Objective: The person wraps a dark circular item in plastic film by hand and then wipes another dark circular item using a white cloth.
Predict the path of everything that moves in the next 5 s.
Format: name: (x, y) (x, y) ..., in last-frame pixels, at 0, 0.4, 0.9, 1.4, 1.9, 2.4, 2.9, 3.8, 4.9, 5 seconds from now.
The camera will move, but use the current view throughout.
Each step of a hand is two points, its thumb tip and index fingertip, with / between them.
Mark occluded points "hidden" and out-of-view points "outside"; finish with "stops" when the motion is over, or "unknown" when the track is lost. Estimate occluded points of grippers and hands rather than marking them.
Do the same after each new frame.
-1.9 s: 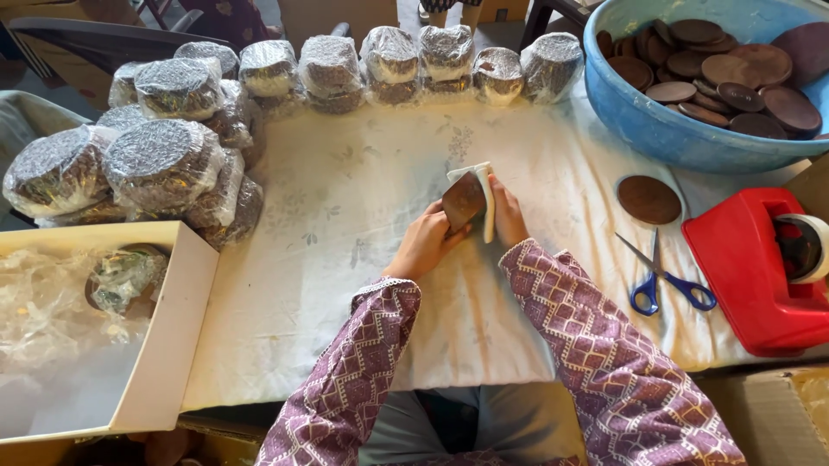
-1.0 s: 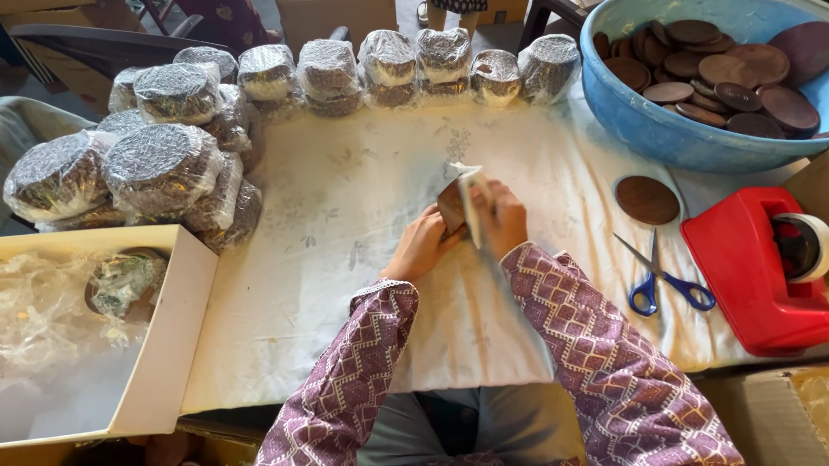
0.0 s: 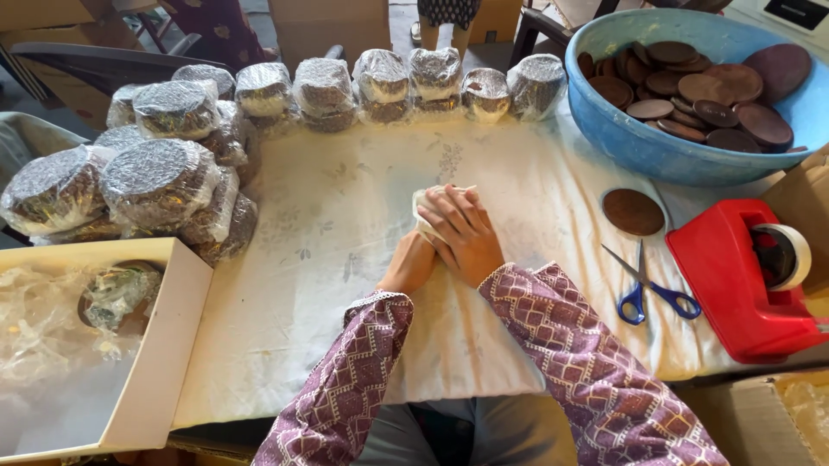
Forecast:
dark brown wooden coaster holder: (461, 228) (468, 226) (460, 225) (452, 223) (450, 211) (440, 209) (459, 220) (454, 232) (443, 216) (451, 217)
small white cloth: (429, 211) (484, 213) (426, 210) (474, 207) (481, 213) (468, 204) (482, 215) (468, 215) (455, 203) (470, 218)
left hand: (442, 244)/(446, 231) (468, 252)/(461, 238) (448, 248)/(452, 230) (464, 245)/(457, 211) (462, 244)/(423, 187) (446, 216)/(430, 196) (451, 232)/(442, 205) (466, 254)/(437, 193) stops
right hand: (431, 233)/(427, 201) (488, 199)/(475, 196) (432, 235)/(426, 200) (470, 195)/(467, 196) (484, 192)/(470, 195) (482, 197)/(482, 184) (489, 196)/(470, 196) (480, 199)/(470, 199) (460, 201)/(465, 169) (475, 198)/(474, 182)

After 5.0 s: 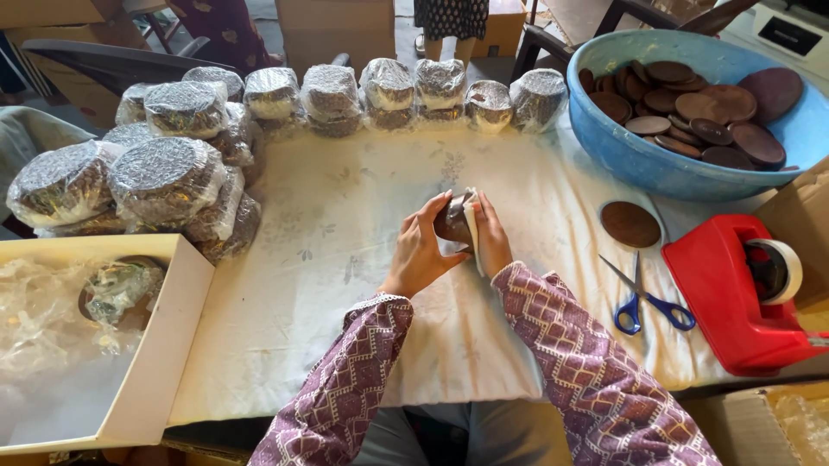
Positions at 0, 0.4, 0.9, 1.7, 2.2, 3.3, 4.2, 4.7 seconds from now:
dark brown wooden coaster holder: (453, 221) (434, 213) (480, 227) (441, 233) (452, 209) (460, 229) (479, 219) (457, 227)
small white cloth: (471, 223) (444, 219) (496, 214) (445, 218) (461, 214) (468, 217) (497, 222) (464, 211)
left hand: (470, 255)/(441, 194) (458, 240)/(430, 188) (462, 248)/(490, 219) (459, 256)/(438, 202) (452, 237)/(444, 218) (461, 243)/(462, 226) stops
right hand: (478, 204)/(476, 187) (442, 222)/(455, 181) (503, 194)/(477, 196) (444, 223)/(441, 195) (468, 214)/(469, 187) (473, 200)/(468, 183) (508, 199)/(497, 190) (469, 204)/(467, 182)

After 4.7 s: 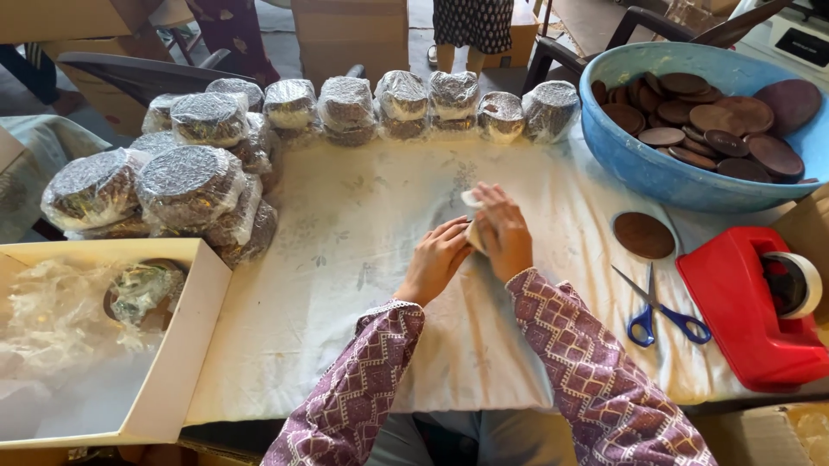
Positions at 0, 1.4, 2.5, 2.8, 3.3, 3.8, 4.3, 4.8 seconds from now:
dark brown wooden coaster holder: (469, 233) (487, 220) (465, 212) (459, 226) (456, 223) (453, 229) (452, 229) (459, 231)
small white cloth: (475, 217) (504, 234) (456, 230) (469, 221) (466, 224) (460, 228) (461, 228) (470, 223)
left hand: (469, 247)/(472, 230) (473, 245)/(473, 228) (436, 214)/(453, 227) (441, 216)/(460, 228) (434, 212)/(461, 222) (436, 212)/(461, 237) (445, 216)/(456, 241) (448, 219)/(453, 232)
right hand: (481, 211)/(478, 190) (516, 203)/(499, 198) (455, 243)/(443, 212) (474, 221)/(469, 198) (463, 227)/(466, 194) (462, 229)/(460, 205) (455, 236)/(465, 198) (466, 220)/(468, 194)

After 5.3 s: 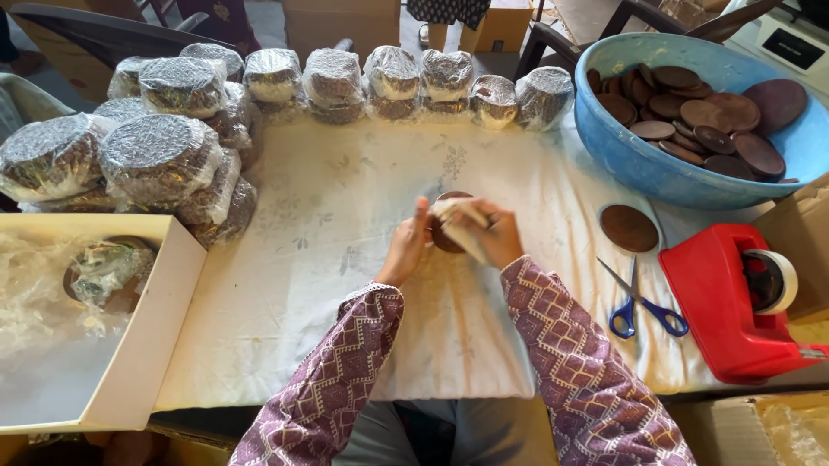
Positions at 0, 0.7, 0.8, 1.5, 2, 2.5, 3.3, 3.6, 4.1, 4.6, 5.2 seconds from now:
dark brown wooden coaster holder: (449, 223) (444, 225) (448, 225) (460, 211) (457, 213) (457, 219) (448, 208) (452, 211) (449, 207) (437, 211) (443, 228)
small white cloth: (462, 224) (452, 213) (459, 216) (486, 219) (488, 210) (491, 205) (463, 245) (460, 239) (461, 238) (454, 233) (470, 218)
left hand: (414, 201)/(438, 234) (422, 209)/(440, 234) (434, 214)/(446, 223) (449, 240)/(465, 225) (448, 249)/(464, 244) (469, 252)/(427, 195) (440, 243)/(429, 177) (441, 245)/(438, 181) (443, 241)/(435, 178) (426, 202)/(432, 182) (419, 197)/(430, 192)
right hand: (457, 218)/(455, 206) (446, 222)/(454, 187) (451, 215)/(460, 185) (504, 190)/(476, 192) (496, 192)/(487, 195) (478, 207)/(483, 198) (455, 246)/(452, 222) (458, 231)/(449, 215) (445, 233)/(454, 215) (460, 218)/(444, 212) (467, 219)/(474, 204)

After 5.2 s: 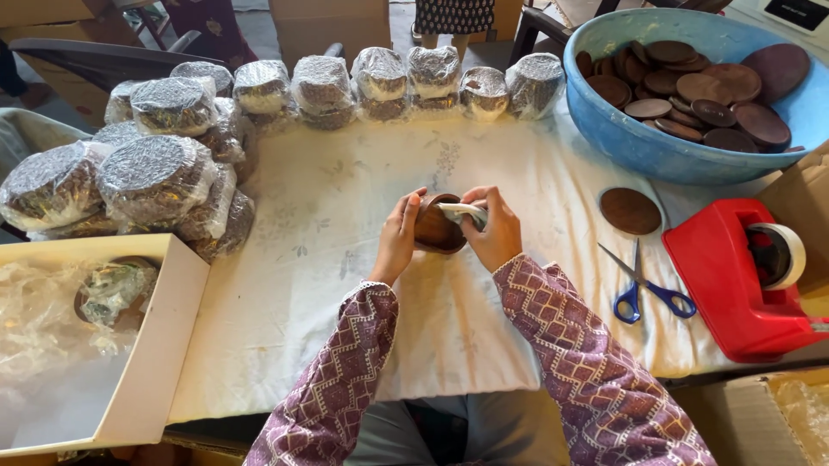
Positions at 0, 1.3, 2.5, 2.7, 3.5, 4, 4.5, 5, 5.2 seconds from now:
small white cloth: (466, 214) (461, 225) (455, 229) (449, 221) (450, 234) (458, 223) (467, 234) (447, 222) (457, 217)
left hand: (414, 196)/(426, 190) (455, 246)/(441, 186) (461, 258)/(432, 190) stops
right hand: (464, 215)/(469, 199) (465, 230)/(460, 229) (465, 237)/(450, 235) (467, 221)/(456, 213) (459, 229)/(450, 221) (455, 224)/(452, 210) (480, 231)/(466, 234) (461, 225)/(446, 217) (472, 224)/(462, 210)

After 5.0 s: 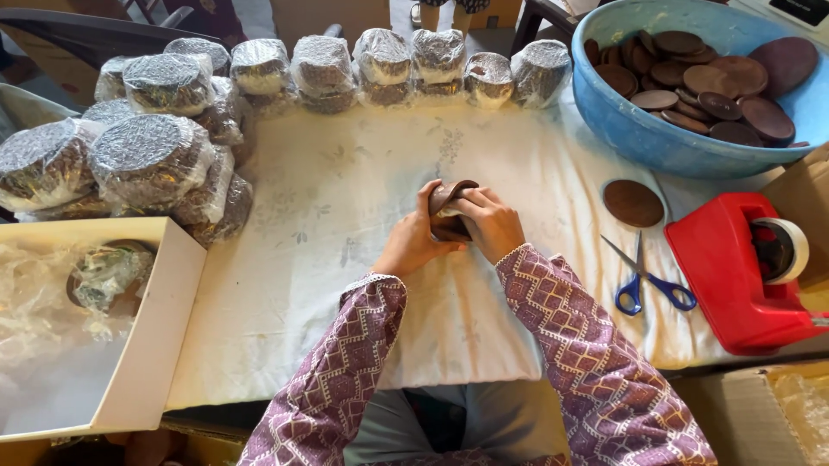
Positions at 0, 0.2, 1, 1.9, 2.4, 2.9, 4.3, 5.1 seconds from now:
small white cloth: (449, 211) (460, 206) (469, 205) (461, 215) (452, 215) (458, 211) (457, 220) (454, 205)
right hand: (463, 214)/(448, 206) (474, 214)/(464, 199) (476, 205)/(477, 192) (472, 222)/(462, 222) (460, 220)/(448, 200) (469, 218)/(468, 202) (470, 222)/(454, 223) (466, 221)/(453, 203)

